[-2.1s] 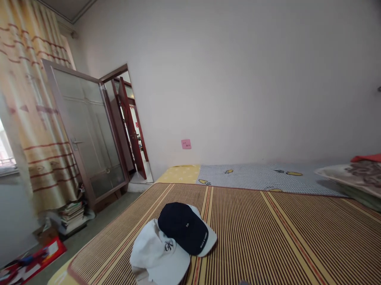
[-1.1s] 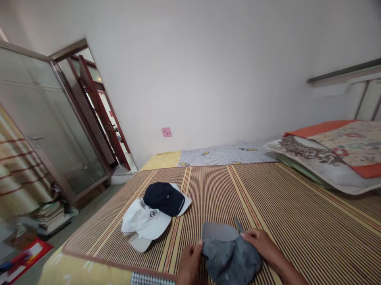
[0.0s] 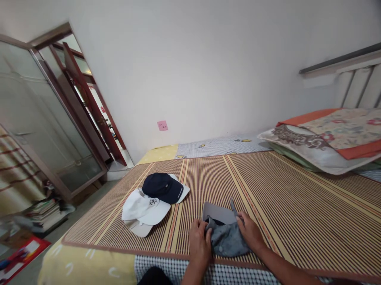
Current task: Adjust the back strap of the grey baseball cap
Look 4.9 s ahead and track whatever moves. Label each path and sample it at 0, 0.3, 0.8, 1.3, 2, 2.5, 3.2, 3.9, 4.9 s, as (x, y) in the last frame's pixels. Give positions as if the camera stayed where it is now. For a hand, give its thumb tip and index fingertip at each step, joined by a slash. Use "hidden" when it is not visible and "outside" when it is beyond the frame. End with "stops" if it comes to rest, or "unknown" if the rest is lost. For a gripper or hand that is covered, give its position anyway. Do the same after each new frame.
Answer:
grey baseball cap: (226, 232) (225, 231) (225, 234) (225, 233) (233, 232) (231, 235) (227, 237) (232, 236) (231, 238)
left hand: (208, 230)/(211, 230) (208, 226)/(208, 229) (209, 225)/(206, 229) (207, 230)/(207, 230) (215, 219)/(219, 220) (228, 233)/(224, 230) (225, 257)/(218, 249) (222, 211)/(223, 219) (224, 216)/(226, 224)
right hand: (237, 217)/(235, 218) (228, 210)/(234, 214) (238, 214)/(239, 217) (239, 214)/(240, 217) (244, 207)/(240, 211) (240, 212)/(235, 218) (243, 214)/(238, 218) (234, 209)/(233, 217) (233, 211)/(231, 219)

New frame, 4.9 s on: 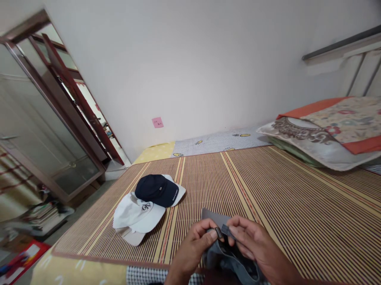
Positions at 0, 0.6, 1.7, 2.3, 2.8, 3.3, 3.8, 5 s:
grey baseball cap: (227, 250) (225, 251) (227, 253) (224, 244) (219, 250) (219, 250) (227, 253) (231, 256)
left hand: (218, 231)/(220, 239) (219, 231)/(219, 244) (218, 232)/(212, 236) (212, 228)/(206, 233) (220, 233)/(213, 237) (218, 231)/(211, 236) (230, 249)/(221, 237) (238, 250)/(231, 245)
right hand: (227, 224)/(226, 231) (225, 231)/(225, 236) (230, 226)/(221, 223) (236, 234)/(230, 226) (221, 240)/(217, 236) (224, 243)/(217, 236) (229, 229)/(229, 229) (238, 236)/(236, 241)

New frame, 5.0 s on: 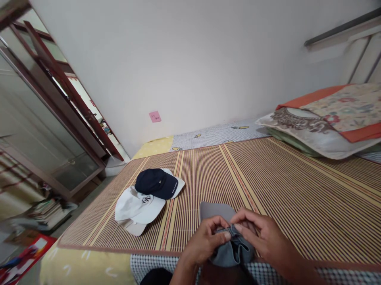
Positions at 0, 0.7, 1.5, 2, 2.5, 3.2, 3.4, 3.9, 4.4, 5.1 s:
left hand: (235, 236)/(228, 232) (234, 228)/(230, 234) (228, 225)/(226, 232) (228, 225)/(226, 233) (229, 225)/(225, 225) (227, 229)/(226, 237) (231, 231)/(227, 238) (227, 231)/(222, 239) (224, 235)/(218, 237) (217, 230)/(211, 232)
right hand: (235, 224)/(233, 228) (237, 228)/(234, 232) (240, 232)/(232, 229) (235, 231)/(230, 235) (235, 239)/(227, 239) (234, 237)/(228, 234) (234, 241)/(228, 236) (237, 242)/(230, 237) (233, 243)/(221, 227) (238, 230)/(231, 226)

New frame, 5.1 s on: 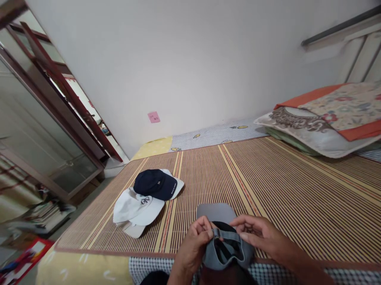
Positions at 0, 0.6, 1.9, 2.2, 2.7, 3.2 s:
left hand: (215, 232)/(210, 233) (218, 229)/(213, 232) (209, 235)/(208, 228) (206, 232)/(207, 228) (203, 228)/(200, 233) (196, 225)/(194, 230)
right hand: (237, 231)/(231, 227) (226, 240)/(217, 229) (236, 237)/(241, 245) (235, 225)/(239, 233) (235, 222)/(242, 231) (241, 238)/(247, 239)

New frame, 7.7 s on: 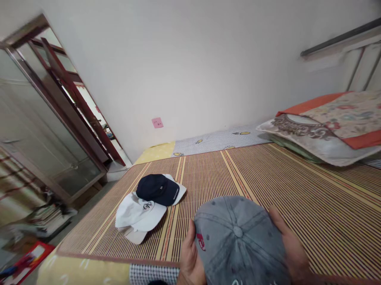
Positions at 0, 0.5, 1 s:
right hand: (266, 208)/(254, 211) (273, 213)/(248, 218) (259, 212)/(247, 215)

